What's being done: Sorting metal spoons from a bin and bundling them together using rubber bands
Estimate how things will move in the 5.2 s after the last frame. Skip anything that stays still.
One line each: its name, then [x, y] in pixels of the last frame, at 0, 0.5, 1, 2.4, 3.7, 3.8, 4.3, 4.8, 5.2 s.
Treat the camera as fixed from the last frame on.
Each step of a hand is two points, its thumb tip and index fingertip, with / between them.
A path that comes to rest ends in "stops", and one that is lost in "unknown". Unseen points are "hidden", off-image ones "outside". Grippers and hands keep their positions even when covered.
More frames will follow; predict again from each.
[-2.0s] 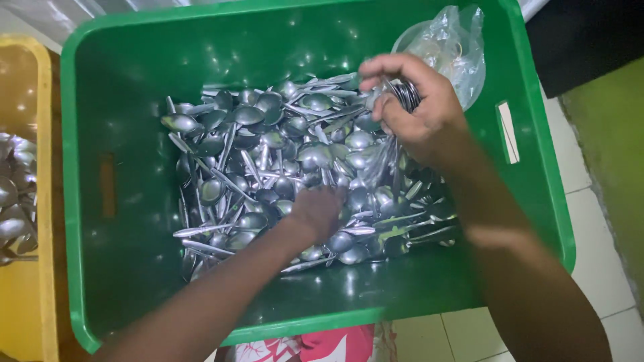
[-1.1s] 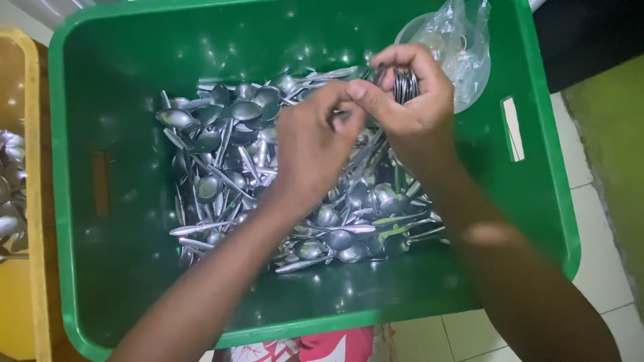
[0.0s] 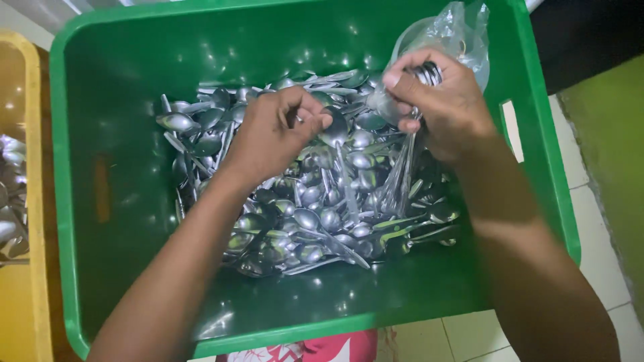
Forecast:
bunch of metal spoons: [415, 131] [393, 140] [394, 151] [399, 122] [382, 148] [384, 145] [384, 158] [385, 161] [377, 161]
metal spoon: [340, 156] [277, 150] outside hidden hidden hidden hidden hidden hidden
metal spoon: hidden hidden hidden hidden hidden hidden [320, 231] [314, 203] [345, 168]
left hand: [327, 124]/[322, 123] [261, 121]/[259, 118] outside [258, 202]/[263, 185] [294, 183]/[279, 171] [303, 202]/[293, 197] [304, 214]/[307, 209] [298, 177]/[298, 164] [327, 132]/[328, 118]
right hand: [389, 82]/[396, 74] [358, 105]/[365, 96] [359, 105]/[362, 103] [428, 83]/[438, 27] [366, 117]/[344, 77] [373, 114]/[356, 77] [344, 131]/[351, 114] [346, 134]/[347, 124] [335, 142]/[344, 126]

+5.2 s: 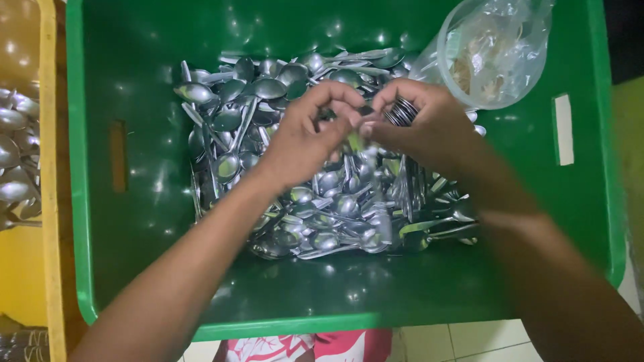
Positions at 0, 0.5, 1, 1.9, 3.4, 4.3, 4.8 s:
bunch of metal spoons: [406, 156] [444, 124] [440, 123] [404, 160] [396, 168] [402, 170] [383, 177]
metal spoon: [370, 161] [440, 138] hidden hidden hidden hidden hidden
metal spoon: hidden hidden [317, 145] [415, 165] hidden hidden hidden
metal spoon: hidden hidden hidden hidden hidden [267, 159] [365, 177]
left hand: [356, 121]/[358, 105] [280, 179]/[275, 172] [276, 121]/[278, 122] [310, 163]/[318, 140] outside [239, 138]/[238, 139] [348, 128]/[347, 108]
right hand: [365, 132]/[374, 116] [465, 70]/[450, 28] [427, 74]/[427, 51] [399, 115]/[388, 96] [368, 136]/[366, 120] [371, 138]/[371, 122] [360, 144]/[362, 120]

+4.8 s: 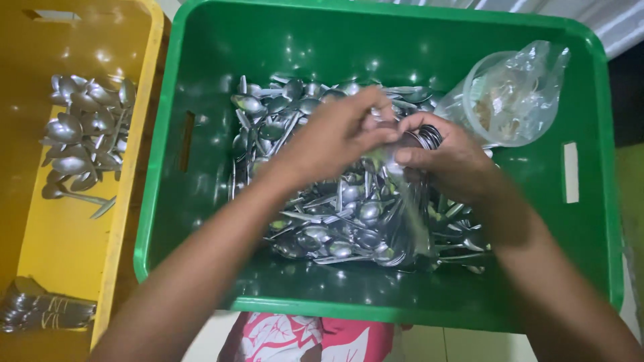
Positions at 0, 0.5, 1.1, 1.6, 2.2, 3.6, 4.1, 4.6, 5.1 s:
bunch of metal spoons: [415, 186] [436, 170] [430, 174] [433, 170] [464, 152] [469, 169] [455, 166] stops
metal spoon: [401, 183] [448, 162] hidden hidden hidden hidden hidden hidden hidden
metal spoon: hidden hidden [312, 128] [427, 165] [469, 144] hidden hidden hidden hidden
metal spoon: hidden hidden hidden hidden hidden hidden hidden [399, 132] [472, 140]
left hand: [391, 139]/[391, 123] [299, 167]/[311, 152] [300, 153]/[289, 157] [425, 210]/[424, 216] [293, 122]/[301, 103] [348, 129]/[346, 109] [339, 89]/[334, 90] [389, 89]/[391, 94] [401, 101]/[401, 106]
right hand: [398, 155]/[400, 136] [437, 134]/[421, 93] [415, 127]/[417, 122] [431, 129]/[434, 115] [492, 112]/[493, 78] [493, 118]/[499, 84] [465, 105]/[467, 90] [447, 108]/[458, 95] [462, 117]/[480, 79]

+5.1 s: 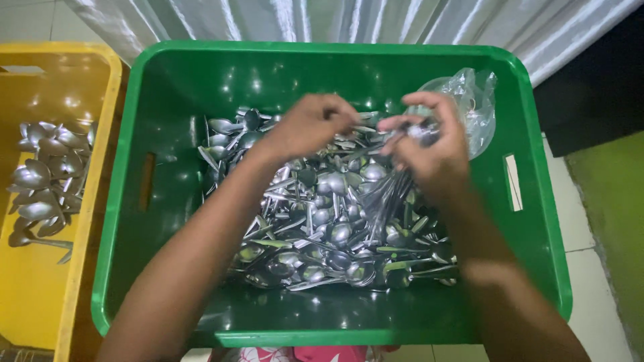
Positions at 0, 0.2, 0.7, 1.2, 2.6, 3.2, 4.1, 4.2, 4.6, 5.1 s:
bunch of metal spoons: [401, 176] [417, 159] [412, 164] [370, 210] [371, 184] [406, 170] [379, 191] [371, 198] [324, 262] [327, 251]
metal spoon: [413, 155] [442, 155] hidden hidden hidden hidden hidden hidden hidden hidden
metal spoon: hidden hidden [280, 134] [354, 209] hidden hidden hidden hidden hidden hidden
metal spoon: hidden hidden hidden hidden hidden hidden [218, 189] [231, 199] [334, 268] hidden
left hand: [347, 124]/[350, 128] [278, 147]/[272, 144] [238, 107]/[237, 106] [353, 154]/[350, 145] [372, 135]/[378, 126] [267, 176]/[251, 170] [187, 135]/[205, 127] [199, 144]/[220, 133] [314, 203]/[320, 148] [302, 297]/[294, 252]
right hand: [399, 135]/[410, 100] [449, 113]/[454, 83] [419, 114]/[426, 97] [372, 160]/[371, 145] [385, 164]/[394, 143] [445, 129]/[447, 97] [390, 132]/[390, 110] [377, 141]/[377, 120] [332, 196]/[336, 156] [341, 201]/[363, 181]

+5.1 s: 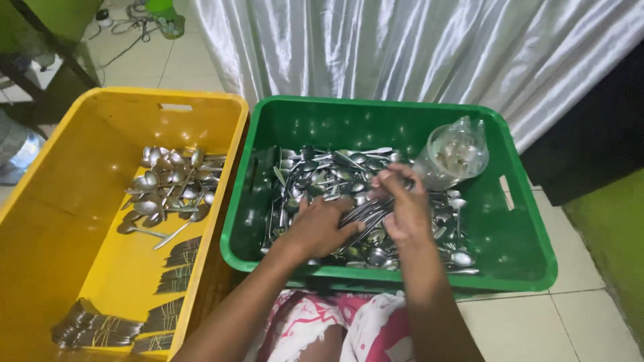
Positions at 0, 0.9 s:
bunch of metal spoons: [374, 208] [394, 205]
left hand: [361, 228]/[351, 214] [341, 268]/[330, 249]
right hand: [384, 177]/[396, 169] [440, 203]/[434, 206]

